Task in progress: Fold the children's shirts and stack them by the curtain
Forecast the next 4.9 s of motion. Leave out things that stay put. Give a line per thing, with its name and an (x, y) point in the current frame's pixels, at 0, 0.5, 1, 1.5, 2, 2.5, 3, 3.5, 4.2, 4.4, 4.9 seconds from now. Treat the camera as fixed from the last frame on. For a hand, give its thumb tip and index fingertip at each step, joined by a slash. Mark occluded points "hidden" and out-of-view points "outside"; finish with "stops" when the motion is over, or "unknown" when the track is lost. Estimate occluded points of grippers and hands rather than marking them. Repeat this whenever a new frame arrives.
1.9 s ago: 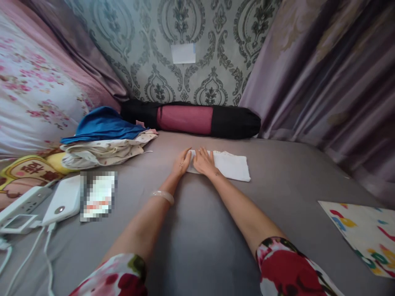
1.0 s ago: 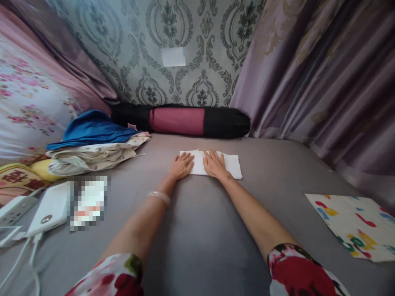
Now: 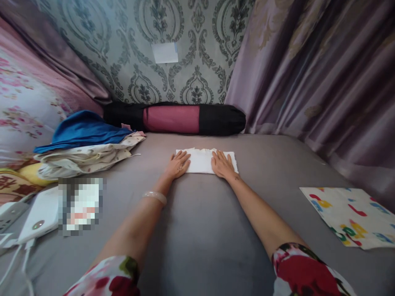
white folded child's shirt: (205, 161) (205, 161) (205, 161) (206, 160) (206, 161) (209, 157) (207, 195) (206, 193) stops
left hand: (189, 161)/(190, 155) (189, 161)/(190, 155) (189, 155)/(189, 155) (185, 152)/(188, 150) (184, 150)/(188, 148) (178, 147)/(182, 144) (172, 193)/(181, 191) (190, 179)/(193, 172) (202, 177)/(199, 167) (202, 177)/(193, 167) (194, 176)/(187, 168)
right hand: (213, 159)/(213, 153) (217, 158)/(219, 151) (222, 155)/(221, 156) (224, 156)/(222, 152) (227, 153)/(224, 151) (236, 153)/(231, 149) (239, 194)/(232, 194) (217, 180)/(212, 174) (206, 177)/(205, 167) (207, 175)/(209, 167) (217, 175)/(218, 167)

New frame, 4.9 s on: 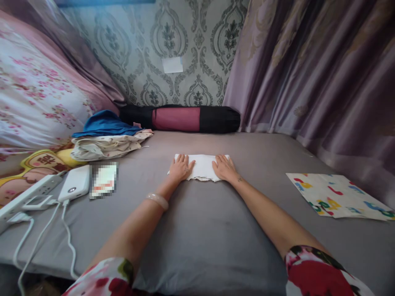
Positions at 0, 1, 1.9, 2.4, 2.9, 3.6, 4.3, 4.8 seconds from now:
left hand: (194, 162)/(189, 157) (183, 166)/(183, 159) (183, 167)/(183, 160) (182, 166)/(182, 159) (180, 165)/(180, 158) (171, 161)/(174, 155) (169, 162)/(172, 155) (167, 159)/(171, 154)

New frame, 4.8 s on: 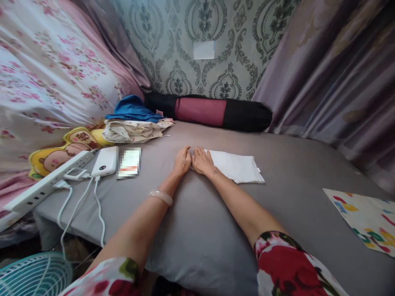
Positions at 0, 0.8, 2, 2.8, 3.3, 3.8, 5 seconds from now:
left hand: (188, 152)/(191, 147) (204, 162)/(207, 156) unknown
right hand: (192, 155)/(194, 150) (210, 160)/(209, 153) (220, 161)/(221, 153) (229, 162)/(231, 155) (237, 163)/(239, 157) (241, 164)/(245, 158) (252, 169)/(254, 169)

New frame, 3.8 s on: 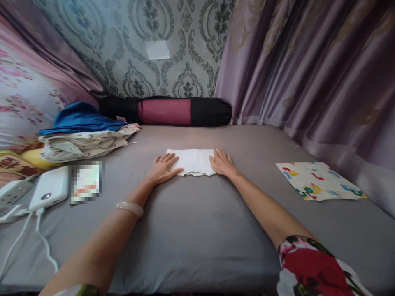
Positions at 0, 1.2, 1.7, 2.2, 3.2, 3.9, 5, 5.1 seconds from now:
white folded child's shirt: (196, 162) (195, 161) (211, 160) (283, 163) (309, 176) (303, 178) (294, 180) (293, 181)
left hand: (181, 169)/(179, 158) (171, 161)/(164, 160) (191, 152)/(184, 154) (264, 154)/(259, 157) (294, 172)/(289, 175) (289, 180)/(285, 182) (295, 181)/(290, 184) (295, 182)/(289, 184)
right hand: (211, 157)/(214, 151) (221, 160)/(223, 159) (239, 153)/(242, 155) (324, 155)/(329, 156) (369, 162)/(369, 162) (360, 170)/(357, 170) (326, 168)/(323, 165) (326, 168)/(322, 165)

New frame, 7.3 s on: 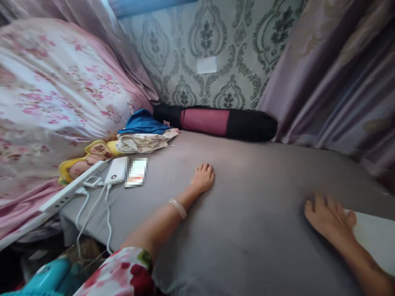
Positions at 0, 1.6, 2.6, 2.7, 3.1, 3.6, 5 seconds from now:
blue Pepsi T-shirt: (143, 124) hidden (206, 136) (212, 141) (224, 151) (240, 179) (242, 182)
right hand: (309, 200)/(311, 190) (246, 188)/(248, 180) (243, 181)/(242, 174) (241, 170)/(240, 164) (245, 152)/(241, 151) (261, 160)/(260, 169) (260, 162)/(259, 165)

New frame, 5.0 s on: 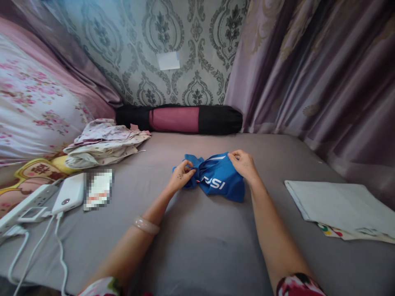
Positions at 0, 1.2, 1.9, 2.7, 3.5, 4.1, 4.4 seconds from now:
blue Pepsi T-shirt: (215, 177) (195, 168) (195, 134) (204, 116) (204, 133) (207, 125) (206, 128)
left hand: (198, 171)/(193, 169) (158, 136)/(160, 139) (152, 70)/(152, 72) (172, 77)/(166, 76) (172, 79)/(172, 83) (165, 70)/(168, 70) (164, 76)/(168, 78)
right hand: (229, 154)/(229, 157) (224, 141)/(223, 140) (254, 79)/(254, 82) (251, 69)/(247, 73) (241, 81)/(239, 86) (246, 64)/(242, 73) (246, 68)/(240, 75)

